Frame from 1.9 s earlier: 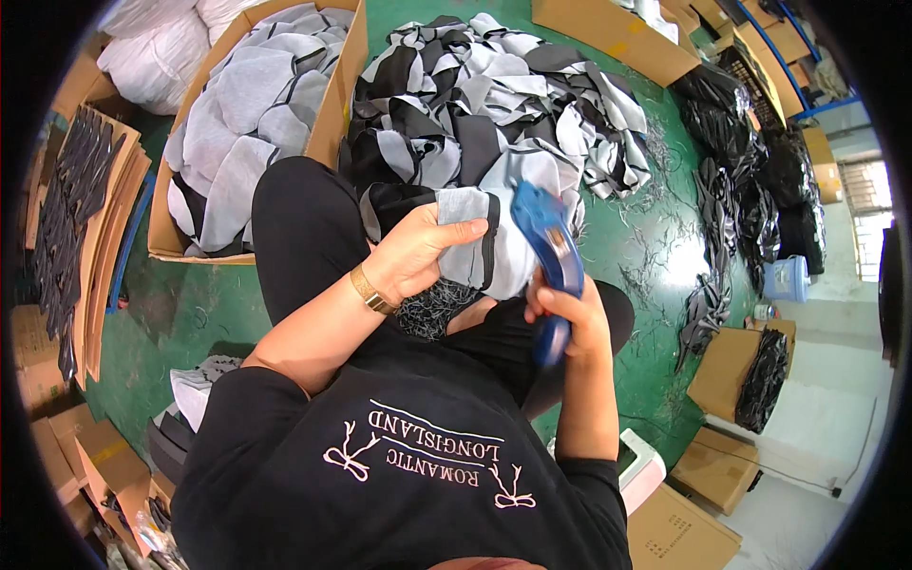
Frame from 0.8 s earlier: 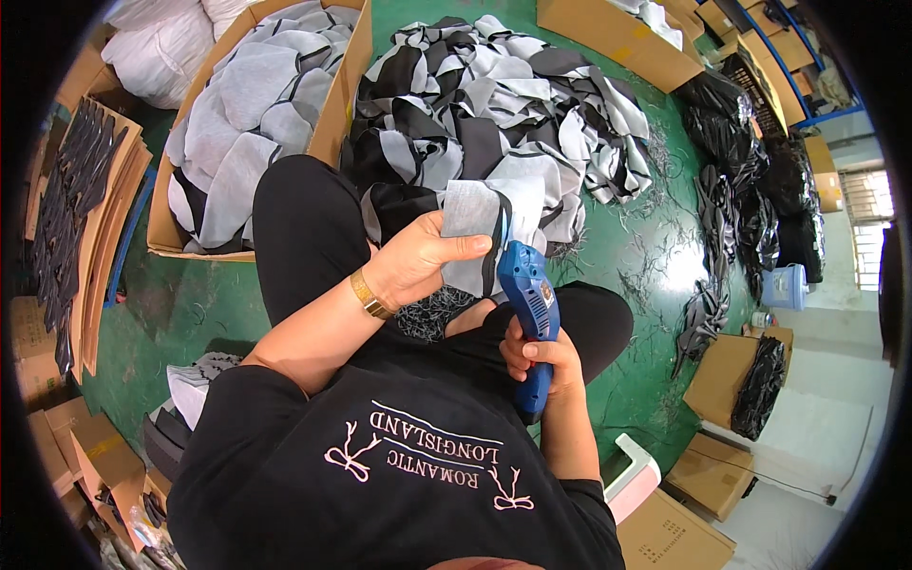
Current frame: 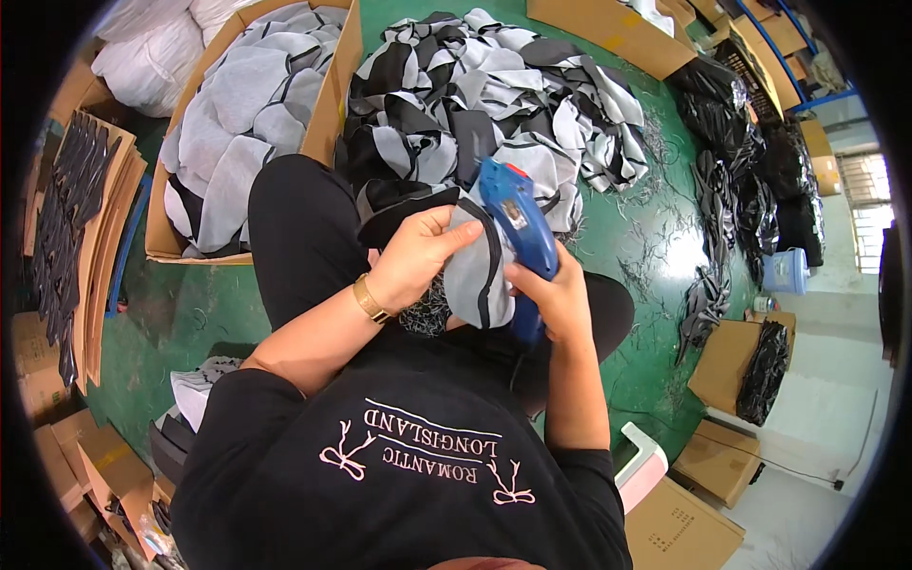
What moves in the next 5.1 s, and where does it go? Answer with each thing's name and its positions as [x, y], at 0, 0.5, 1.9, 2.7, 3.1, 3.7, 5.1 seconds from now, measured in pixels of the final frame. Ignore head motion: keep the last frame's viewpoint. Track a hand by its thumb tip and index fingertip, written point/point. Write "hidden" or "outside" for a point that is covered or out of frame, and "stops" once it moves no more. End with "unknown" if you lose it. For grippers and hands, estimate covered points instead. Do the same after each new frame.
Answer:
blue electric scissors: [519, 225] [534, 289] [529, 286] [588, 201] [590, 211] [576, 213] [516, 218]
gray and black fabric piece: [476, 268] [458, 219] [440, 270] [212, 110] hidden hidden hidden
gray and black fabric piece: hidden hidden hidden hidden hidden [415, 185] [432, 215]
left hand: [478, 226]/[487, 229] [462, 211]/[468, 200] [443, 247]/[425, 242] [178, 148]/[179, 143] [454, 195]/[458, 170] [409, 181]/[403, 147] [450, 218]/[464, 213]
right hand: [509, 271]/[520, 247] [528, 334]/[532, 310] [529, 329]/[528, 304] [579, 238]/[571, 222] [581, 239]/[573, 225] [569, 238]/[561, 227] [499, 261]/[509, 231]

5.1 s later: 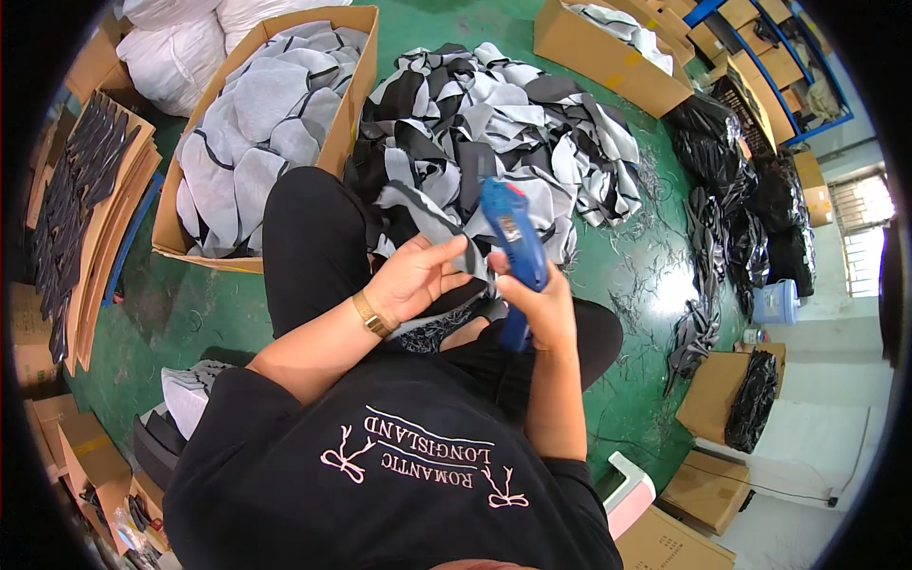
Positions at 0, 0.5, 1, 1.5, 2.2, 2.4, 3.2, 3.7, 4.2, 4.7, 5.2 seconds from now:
blue electric scissors: [516, 242] [519, 250] [516, 304] [522, 302] [522, 306] [523, 297] [513, 235] [530, 279] [512, 301] [518, 287] [500, 217]
gray and black fabric piece: [439, 235] [430, 218] [426, 204] [432, 210] [442, 233] [445, 235] [466, 260] [424, 221] [427, 232] [436, 240] [455, 260]
left hand: [456, 239]/[468, 236] [453, 222]/[456, 219] [458, 217]/[463, 212] [462, 234]/[465, 230] [453, 262]/[456, 260] [450, 269]/[458, 262] [492, 258]/[496, 240] [431, 200]/[436, 190] [440, 213]/[444, 199] [453, 242]/[458, 229] [478, 245]/[487, 232]
right hand: [498, 281]/[508, 254] [502, 292]/[516, 269] [504, 342]/[513, 322] [510, 341]/[519, 320] [517, 351]/[520, 329] [516, 341]/[518, 320] [498, 278]/[514, 263] [520, 319]/[525, 298] [507, 346]/[512, 321] [512, 335]/[515, 311] [485, 269]/[498, 248]

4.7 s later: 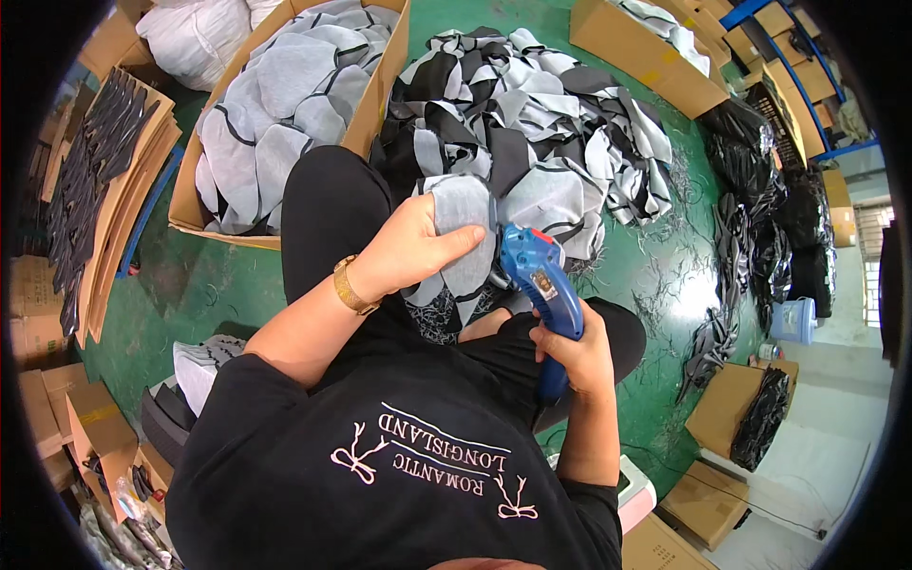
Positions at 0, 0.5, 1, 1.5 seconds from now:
blue electric scissors: [544, 285] [531, 210] [549, 300] [545, 295]
gray and black fabric piece: [463, 231] [482, 253] [469, 233] [479, 238]
left hand: [481, 234]/[486, 220] [507, 240]/[517, 226] [495, 189]/[504, 183] [502, 207]/[516, 194]
right hand: [534, 335]/[540, 309] [512, 265]/[527, 243] [547, 346]/[536, 326] [541, 343]/[533, 325]

